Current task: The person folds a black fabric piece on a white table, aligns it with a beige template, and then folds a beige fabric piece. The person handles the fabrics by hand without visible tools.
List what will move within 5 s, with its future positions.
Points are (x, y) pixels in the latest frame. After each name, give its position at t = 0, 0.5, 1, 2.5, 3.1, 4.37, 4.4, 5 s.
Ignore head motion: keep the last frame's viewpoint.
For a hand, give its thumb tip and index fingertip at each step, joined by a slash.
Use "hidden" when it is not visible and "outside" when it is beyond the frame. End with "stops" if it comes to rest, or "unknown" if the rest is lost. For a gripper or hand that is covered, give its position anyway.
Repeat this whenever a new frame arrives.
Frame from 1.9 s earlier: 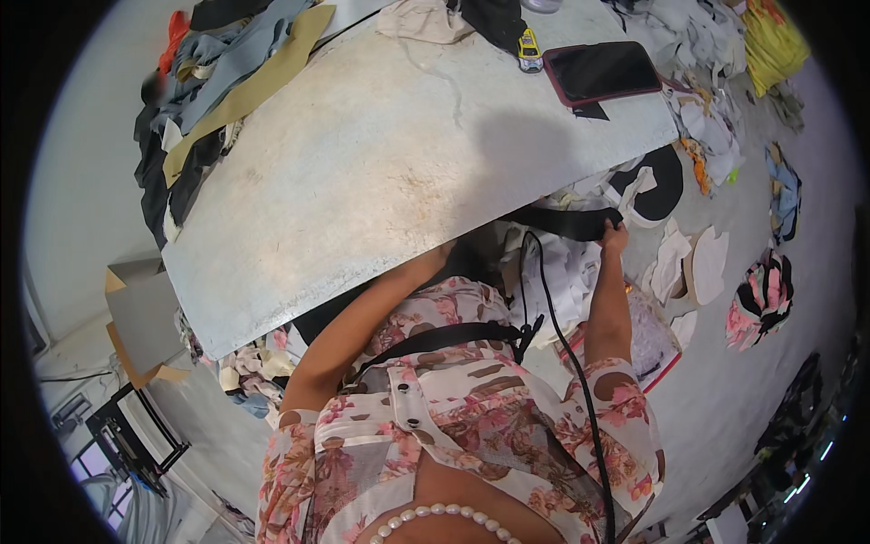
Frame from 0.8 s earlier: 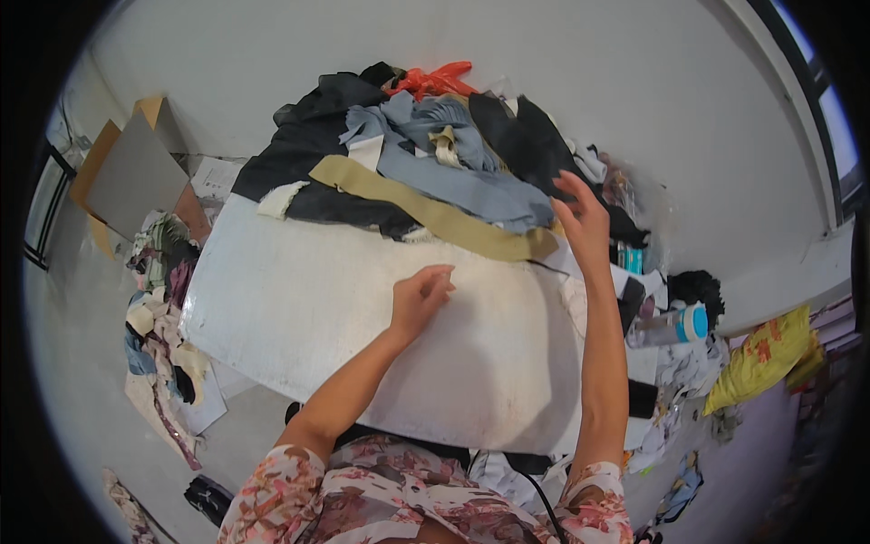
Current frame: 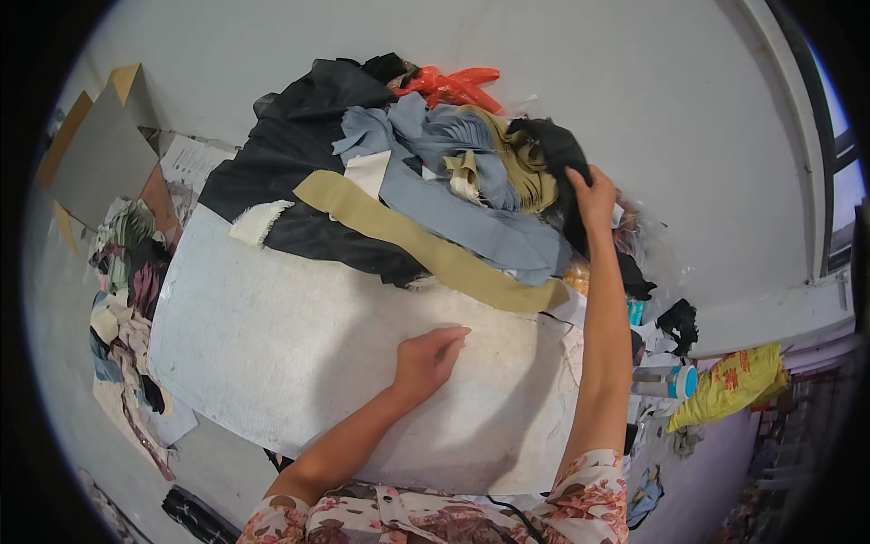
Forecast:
stack of black fabric strips: (571, 184) (582, 191) (641, 196) (381, 370) (317, 387) (319, 388) (320, 387) (300, 378)
left hand: (455, 343)/(464, 328) (461, 346)/(467, 335) (458, 340)/(465, 329) (294, 357)/(306, 345) (217, 356)/(218, 347) (205, 346)/(201, 328) (206, 346)/(200, 328) (385, 405)/(386, 374)
right hand: (564, 171)/(578, 175) (570, 176)/(580, 174) (675, 169)/(667, 167) (448, 453)/(442, 413) (431, 449)/(450, 428) (427, 454)/(436, 443) (432, 452)/(441, 442) (450, 358)/(461, 367)

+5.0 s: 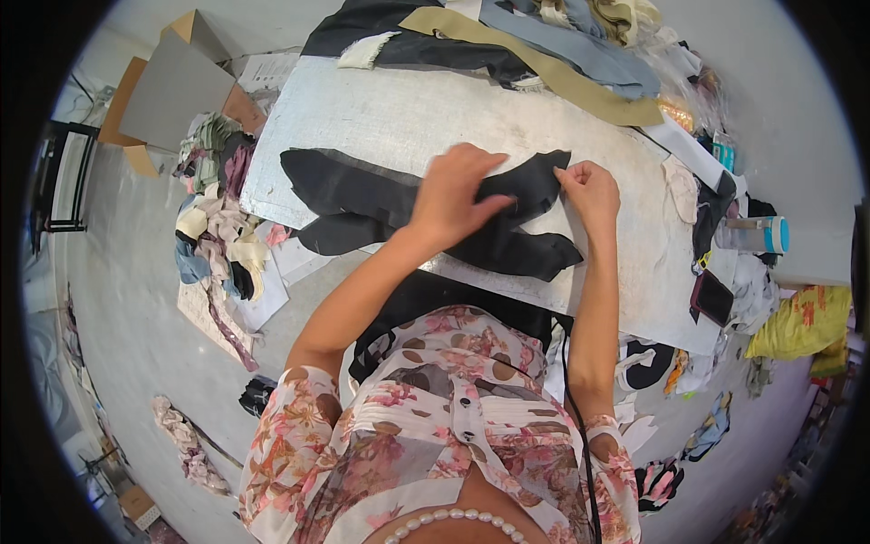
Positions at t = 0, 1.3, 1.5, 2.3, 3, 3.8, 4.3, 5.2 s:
stack of black fabric strips: (405, 204) (423, 211) (427, 210) (425, 211) (447, 209) (427, 211) (427, 274) (523, 212)
left hand: (497, 197)/(500, 156) (524, 147)/(514, 146) (529, 152)/(517, 147) (531, 180)/(537, 157) (414, 214)/(416, 181) (339, 204)/(322, 190) (318, 292)/(305, 280) (392, 132)/(392, 123)
right hand: (559, 168)/(568, 182) (577, 181)/(598, 162) (582, 187)/(599, 173) (602, 186)/(613, 171) (570, 184)/(577, 174) (553, 251)/(563, 243) (592, 255)/(599, 238) (636, 257)/(643, 242)

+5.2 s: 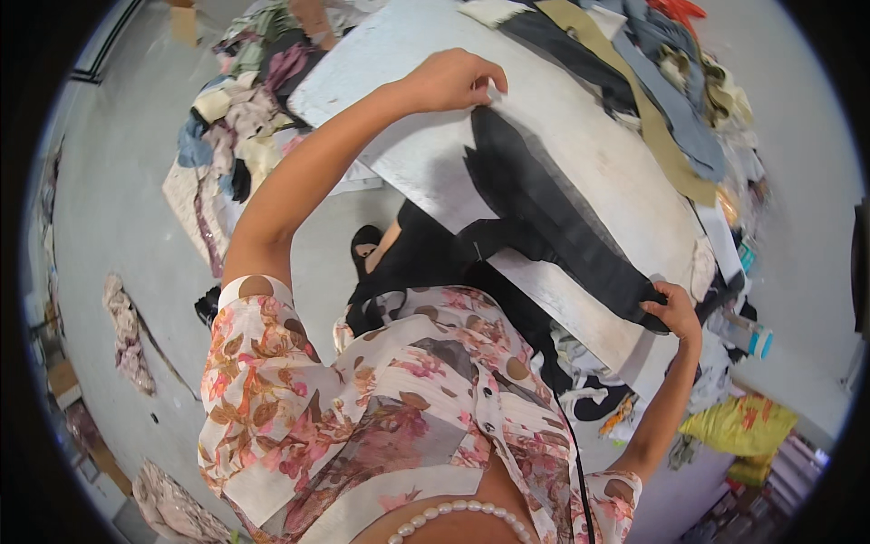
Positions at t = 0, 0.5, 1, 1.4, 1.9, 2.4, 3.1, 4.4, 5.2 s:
stack of black fabric strips: (557, 224) (576, 237) (580, 242) (586, 249) (565, 223) (599, 253) (567, 243) (556, 218) (575, 237)
left hand: (488, 100)/(491, 91) (510, 255)/(510, 229) (566, 201)/(582, 190) (583, 174)/(590, 176) (509, 134)/(529, 130) (513, 196)/(524, 171) (506, 217)/(503, 194) (524, 135)/(519, 120) (517, 167)/(515, 102)
right hand: (640, 309)/(651, 298) (598, 237)/(622, 219) (603, 219)/(609, 213) (607, 234)/(611, 224) (559, 239)/(576, 215) (548, 205)/(556, 180) (577, 202)/(587, 194) (556, 205)/(565, 189) (675, 233)/(677, 210)

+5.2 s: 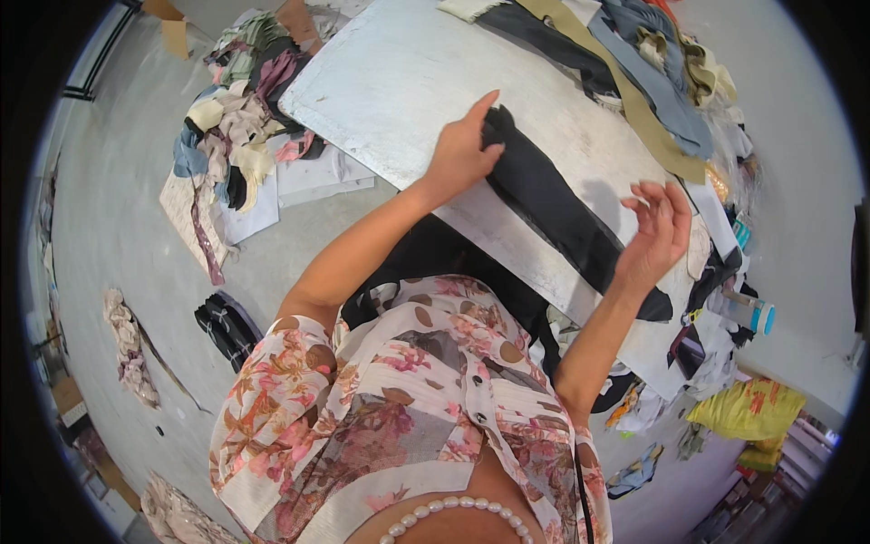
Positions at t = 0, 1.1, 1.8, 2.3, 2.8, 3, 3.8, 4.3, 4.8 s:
stack of black fabric strips: (564, 218) (548, 229) (541, 240) (537, 241) (534, 244) (537, 245) (536, 239) (526, 227) (548, 201)
left hand: (502, 152)/(496, 89) (519, 251)/(558, 237) (523, 257)/(561, 245) (527, 247)/(563, 233) (528, 238)/(554, 204) (524, 234)/(535, 197) (504, 221)/(509, 188) (494, 219)/(494, 182) (503, 168)/(517, 151)
right hand: (663, 204)/(664, 182) (652, 322)/(665, 318) (643, 327)/(651, 329) (635, 312)/(654, 291) (628, 330)/(643, 324) (634, 322)/(647, 317) (632, 291)/(645, 286) (620, 282)/(635, 273) (632, 287)/(643, 280)

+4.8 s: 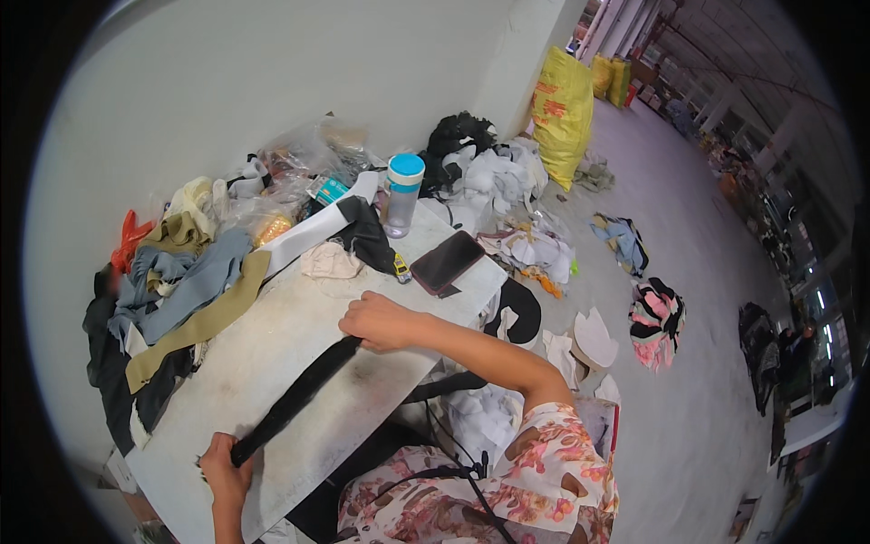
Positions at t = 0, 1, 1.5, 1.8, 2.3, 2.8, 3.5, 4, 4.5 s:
stack of black fabric strips: (299, 394) (306, 429) (290, 435) (301, 426) (299, 431) (292, 434) stops
olive-beige curved template strip: (211, 320) (211, 320) (211, 320) (211, 320) (211, 320) (211, 320) (211, 316) (214, 339) (269, 384)
left hand: (251, 458)/(236, 448) (258, 464)/(251, 453) (242, 452)/(227, 440) (298, 454)/(290, 438) (282, 470)/(277, 462) (249, 460)/(246, 452) (147, 375)/(143, 380) (120, 422)/(113, 414) (220, 440)/(192, 424)
right hand: (363, 346)/(355, 336) (400, 340)/(395, 328) (405, 332)/(400, 317) (404, 331)/(401, 316) (411, 324)/(405, 307) (402, 316)/(394, 302) (282, 256)/(291, 250) (315, 247)/(312, 242) (326, 302)/(312, 278)

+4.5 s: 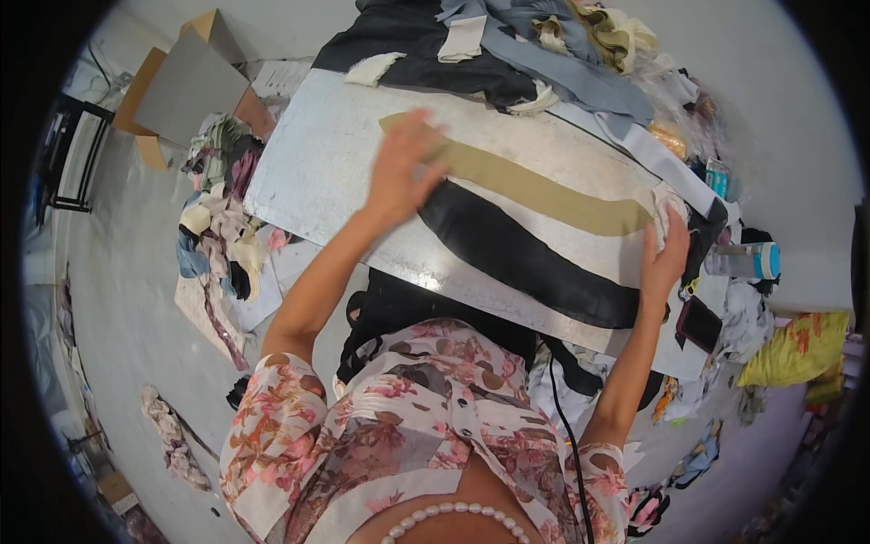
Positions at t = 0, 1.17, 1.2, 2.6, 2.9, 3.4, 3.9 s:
stack of black fabric strips: (530, 265) (537, 277) (538, 277) (549, 285) (534, 278) stops
single sheer black fabric strip: hidden hidden hidden (496, 254) (513, 224) (529, 207) (500, 195)
left hand: (443, 168)/(442, 129) (431, 226)/(439, 209) (433, 225)/(443, 208) (485, 249)/(494, 250) (470, 202)/(478, 204) (405, 149)/(410, 145) (392, 149)/(381, 155)
right hand: (643, 228)/(659, 206) (471, 249)/(474, 244) (471, 248)/(475, 244) (485, 261)/(501, 225) (552, 268)/(549, 226) (639, 256)/(643, 252) (609, 231)/(621, 211)

